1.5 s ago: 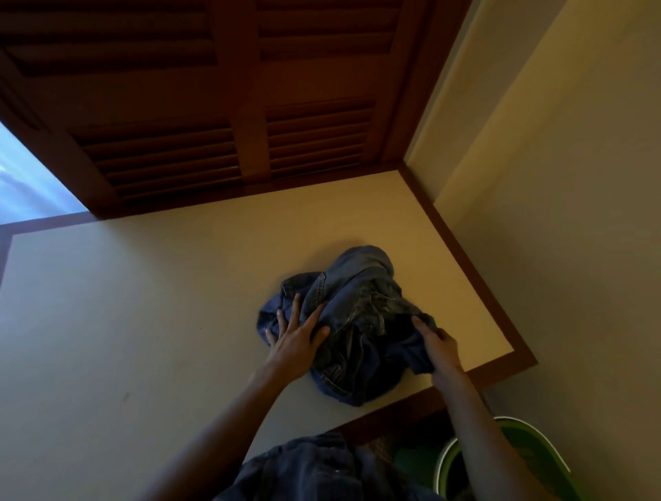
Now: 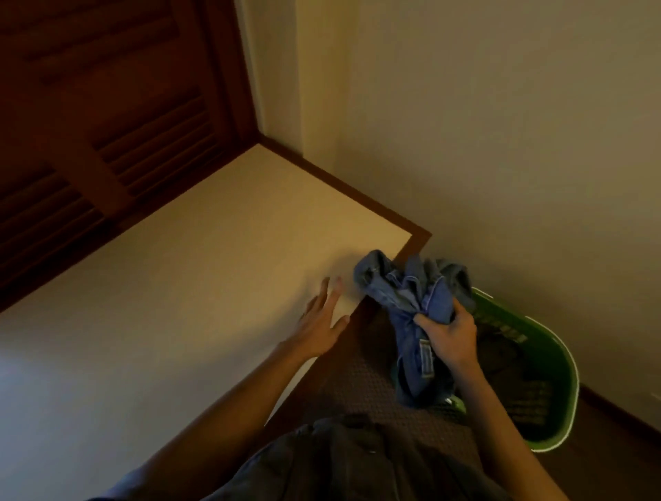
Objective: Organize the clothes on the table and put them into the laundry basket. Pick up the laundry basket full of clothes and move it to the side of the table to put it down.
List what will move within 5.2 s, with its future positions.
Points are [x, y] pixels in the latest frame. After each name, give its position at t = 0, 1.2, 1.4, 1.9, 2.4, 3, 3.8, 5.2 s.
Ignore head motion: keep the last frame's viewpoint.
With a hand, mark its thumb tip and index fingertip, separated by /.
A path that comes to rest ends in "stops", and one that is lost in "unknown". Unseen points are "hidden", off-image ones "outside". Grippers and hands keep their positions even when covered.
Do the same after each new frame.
blue denim garment: [418, 310] [521, 339] [528, 333] [494, 338] [460, 350] [457, 356] [463, 358] [520, 342]
green laundry basket with white handles: [506, 372] [506, 372] [506, 372] [506, 372] [506, 372] [506, 372] [506, 372] [495, 360]
left hand: [349, 316]/[339, 276] [467, 327]/[467, 305] [477, 336]/[475, 316] [468, 370]/[470, 327] [439, 369]/[439, 338] [431, 371]/[431, 343] [442, 372]/[451, 342] [462, 328]/[446, 318]
right hand: [413, 317]/[432, 300] [512, 371]/[517, 354] [515, 369]/[526, 356] [466, 366]/[491, 344] [442, 364]/[464, 348] [438, 382]/[466, 367] [457, 381]/[467, 354] [555, 395]/[562, 400]

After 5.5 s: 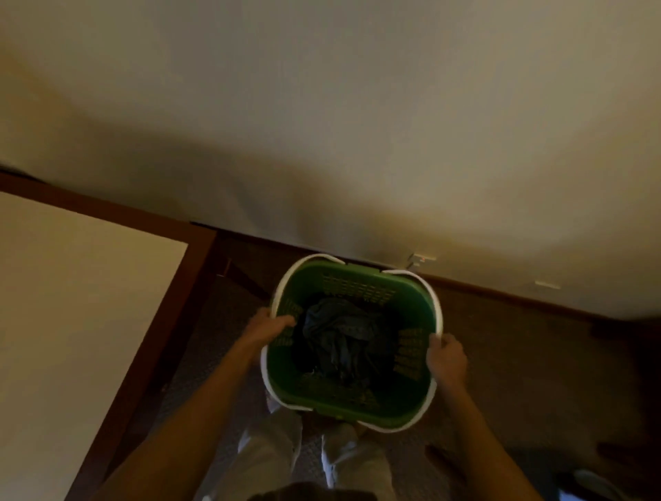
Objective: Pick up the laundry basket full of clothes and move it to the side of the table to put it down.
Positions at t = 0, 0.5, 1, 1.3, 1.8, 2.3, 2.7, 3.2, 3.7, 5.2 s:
blue denim garment: [346, 338] [346, 338] [346, 338] [357, 339] [340, 330] [280, 500] outside outside outside hidden
green laundry basket with white handles: [352, 343] [346, 347] [344, 337] [351, 333] [341, 345] outside outside outside hidden hidden
left hand: [299, 327]/[280, 317] [321, 324]/[311, 324] [317, 290]/[317, 313] [332, 276]/[325, 300] [273, 301]/[287, 338] outside outside unknown
right hand: [432, 337]/[433, 343] [396, 311]/[377, 340] [385, 301]/[380, 327] [400, 286]/[396, 313] [401, 251]/[419, 315] [256, 398]/[277, 461] outside outside unknown

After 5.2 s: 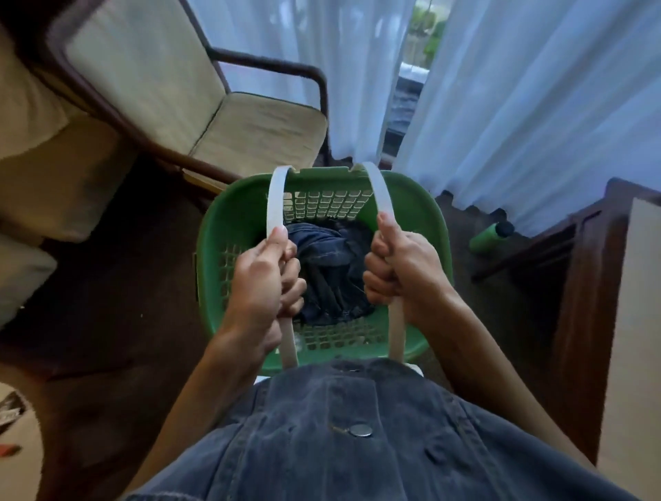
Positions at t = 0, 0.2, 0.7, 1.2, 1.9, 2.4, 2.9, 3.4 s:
blue denim garment: [330, 271] [347, 238] [396, 216] [444, 277] [457, 294] [454, 299] stops
green laundry basket with white handles: [325, 271] [342, 214] [395, 160] [470, 223] [499, 258] [485, 285] [460, 295] [453, 293]
left hand: [283, 226]/[290, 258] [312, 163]/[313, 186] [412, 113]/[391, 120] [514, 192]/[492, 189] [552, 251]/[539, 239] [538, 236]/[528, 239] [481, 235]/[497, 230] [475, 233]/[496, 229]
right hand: [382, 212]/[391, 253] [410, 173]/[407, 207] [476, 177]/[442, 196] [559, 288]/[505, 284] [540, 335]/[507, 319] [500, 372]/[497, 379] [445, 369]/[467, 385] [444, 366]/[460, 388]

